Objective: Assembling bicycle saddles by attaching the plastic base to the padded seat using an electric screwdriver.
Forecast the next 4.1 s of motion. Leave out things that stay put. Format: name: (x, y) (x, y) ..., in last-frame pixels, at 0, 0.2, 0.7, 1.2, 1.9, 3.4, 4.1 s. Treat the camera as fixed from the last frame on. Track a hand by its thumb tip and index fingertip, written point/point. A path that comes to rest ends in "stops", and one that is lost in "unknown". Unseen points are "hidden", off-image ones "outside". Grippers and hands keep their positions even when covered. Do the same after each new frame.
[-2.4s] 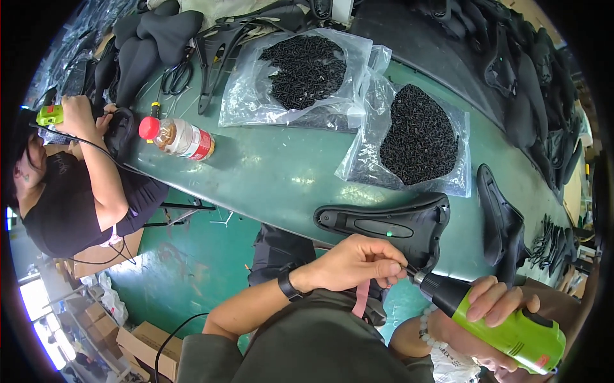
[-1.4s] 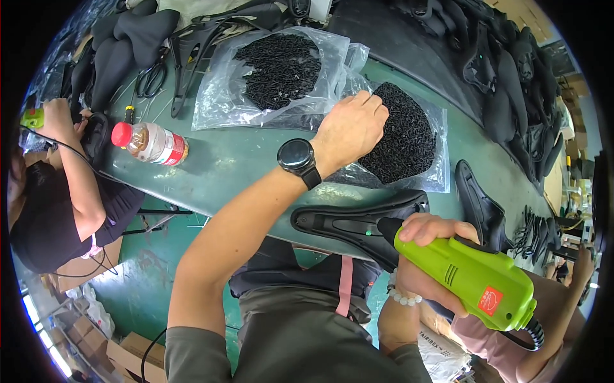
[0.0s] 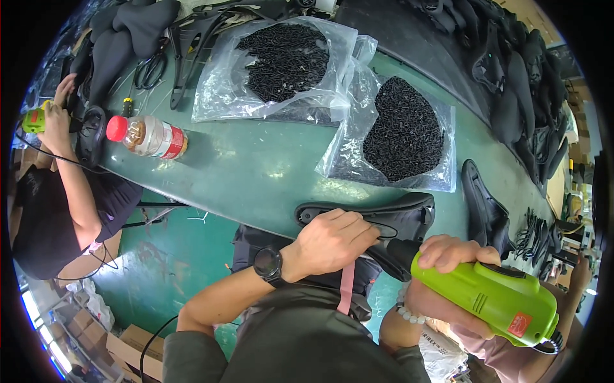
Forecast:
green electric screwdriver: (478, 291) (469, 291) (441, 312) (473, 310) (510, 278) (512, 292) (511, 230)
black bicycle saddle with base: (379, 224) (379, 224) (373, 224) (377, 226) (402, 231) (395, 227) (401, 232)
left hand: (368, 245)/(372, 234) (360, 251)/(359, 242) (354, 254)/(351, 248) (368, 260)/(368, 249) (374, 118)/(371, 107) (411, 254)/(422, 230) (414, 200)/(417, 193)
right hand: (470, 352)/(488, 249) (458, 350)/(471, 251) (404, 315)/(427, 266) (476, 334)/(476, 268) (493, 336)/(529, 232) (498, 347)/(514, 253) (511, 276)/(505, 189)

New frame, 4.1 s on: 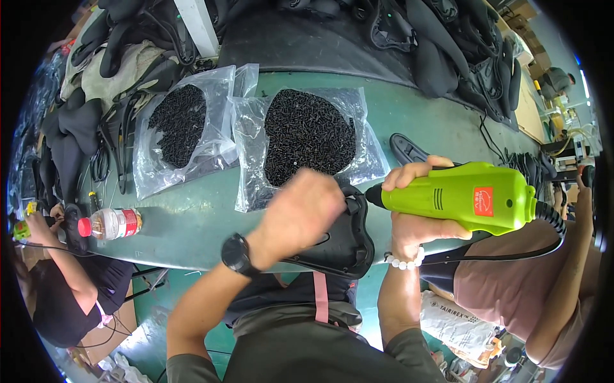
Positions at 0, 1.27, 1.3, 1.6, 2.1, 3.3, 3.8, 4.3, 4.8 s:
green electric screwdriver: (451, 198) (460, 290) (460, 291) (458, 290) (444, 306) (434, 315) (461, 309) (452, 303) (438, 302)
black bicycle saddle with base: (324, 239) (324, 239) (324, 239) (324, 239) (319, 242) (314, 237) (316, 239) (491, 145) (491, 145)
left hand: (334, 204)/(332, 197) (281, 148)/(277, 139) (281, 146)/(277, 139) (298, 160)/(293, 158) (342, 241)/(346, 229) (341, 283)/(344, 251) (270, 268)/(258, 236) (372, 171)/(370, 132) (282, 141)/(273, 138)
right hand: (470, 252)/(429, 153) (459, 346)/(453, 250) (459, 345)/(453, 251) (459, 340)/(450, 256) (416, 316)/(420, 278) (395, 322)/(397, 284) (474, 334)/(433, 293) (467, 322)/(423, 284) (441, 331)/(406, 272)

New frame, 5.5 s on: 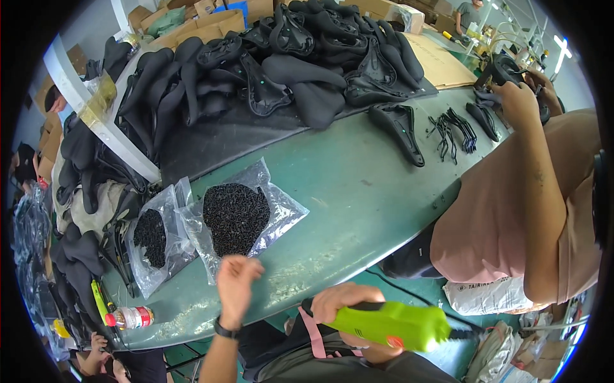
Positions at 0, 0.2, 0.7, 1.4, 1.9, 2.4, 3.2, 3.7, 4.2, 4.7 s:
green electric screwdriver: (386, 324) (383, 323) (382, 279) (374, 252) (349, 285) (372, 289) (296, 244) (295, 238) (294, 311) (259, 317)
black padded saddle seat: (189, 86) (189, 86) (189, 86) (185, 91) (241, 291) (248, 300) (253, 282) (257, 285) (276, 274) (280, 271)
black plastic saddle base: hidden hidden (130, 210) (130, 210) (130, 210) (133, 211) (261, 281) (267, 283) (287, 270) (287, 269)
left hand: (249, 263)/(244, 263) (275, 291)/(271, 287) (281, 281)/(283, 267) (203, 135)/(198, 138) (244, 317)/(229, 311) (127, 215)/(128, 211) (302, 308)/(298, 289) (240, 317)/(224, 302) (269, 306)/(262, 291) (267, 307)/(263, 289)
right hand: (364, 342)/(333, 292) (372, 353)/(347, 300) (414, 307)/(363, 252) (413, 253)/(348, 239) (403, 280)/(320, 277) (417, 297)/(334, 291) (296, 267)/(314, 245) (298, 259)/(310, 239) (338, 350)/(267, 284) (264, 333)/(238, 297)

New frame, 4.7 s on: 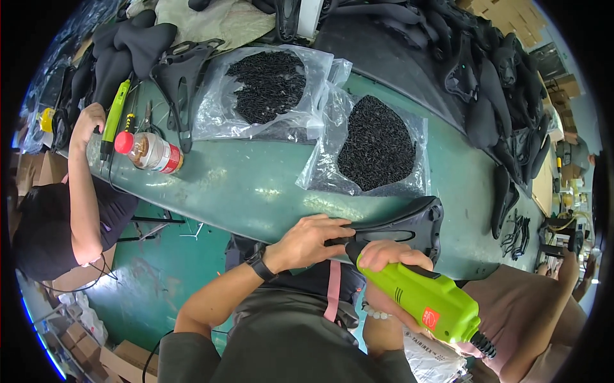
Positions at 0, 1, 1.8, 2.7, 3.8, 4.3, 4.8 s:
green electric screwdriver: (417, 290) (470, 295) (479, 322) (490, 302) (478, 274) (482, 282) (484, 280)
black padded saddle seat: (395, 235) (373, 228) (394, 233) (410, 239) (398, 234) (402, 236) (406, 235)
black plastic saddle base: (395, 235) (371, 228) (395, 234) (408, 239) (400, 235) (404, 237) (408, 236)
left hand: (339, 250)/(351, 231) (346, 192)/(337, 174) (377, 235)/(381, 227) (361, 138)/(360, 129) (388, 248)/(392, 242) (391, 248)/(397, 243) (395, 252)/(403, 242)
right hand: (400, 306)/(405, 254) (482, 332)/(464, 268) (464, 355)/(479, 286) (471, 349)/(496, 267) (464, 277)/(468, 242) (476, 322)/(473, 239) (483, 322)/(484, 246)

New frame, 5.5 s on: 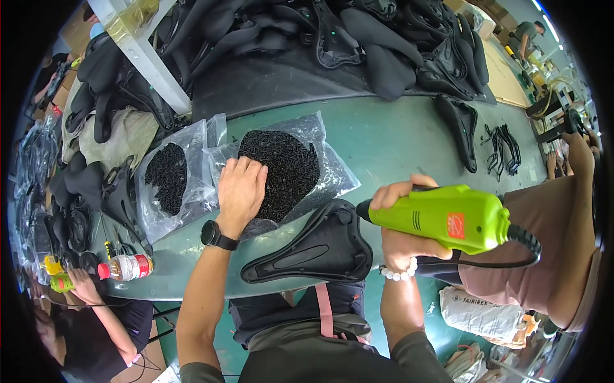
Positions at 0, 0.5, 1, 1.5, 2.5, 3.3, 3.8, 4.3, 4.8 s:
green electric screwdriver: (436, 216) (411, 192) (458, 244) (445, 220) (412, 213) (389, 195) (383, 219) (395, 217) (416, 232)
left hand: (264, 171)/(260, 171) (342, 257)/(342, 249) (333, 247)/(334, 242) (332, 264)/(331, 257) (346, 262)/(337, 256) (333, 243)/(328, 237) (328, 233)/(323, 227) (329, 232)/(324, 227) (336, 236)/(333, 228)
right hand: (451, 273)/(411, 172) (426, 238)/(376, 165) (480, 297)/(439, 200) (496, 247)/(444, 192) (437, 272)/(364, 184) (425, 221)/(349, 155) (375, 253)/(336, 198) (415, 270)/(357, 197) (465, 259)/(395, 201)

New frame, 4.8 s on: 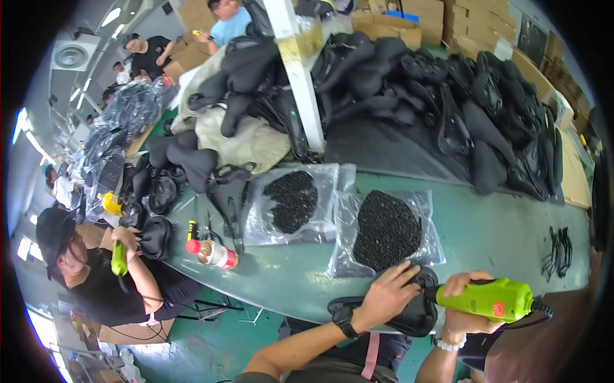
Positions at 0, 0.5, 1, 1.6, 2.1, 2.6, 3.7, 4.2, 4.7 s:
green electric screwdriver: (482, 299) (494, 311) (491, 336) (485, 339) (488, 340) (473, 336) (456, 299) (468, 340) (448, 334)
left hand: (414, 294)/(415, 287) (404, 293)/(409, 276) (372, 232)/(369, 230) (411, 320)/(409, 311) (411, 336)/(417, 317) (403, 338)/(410, 316) (368, 229)/(363, 230) (375, 314)/(385, 312) (372, 326)/(379, 307)
right hand: (507, 323)/(474, 274) (517, 339)/(490, 287) (502, 363)/(481, 311) (469, 334)/(467, 317) (479, 347)/(474, 320) (454, 334)/(441, 315) (462, 330)/(452, 268) (484, 377)/(479, 301) (450, 373)/(425, 303)

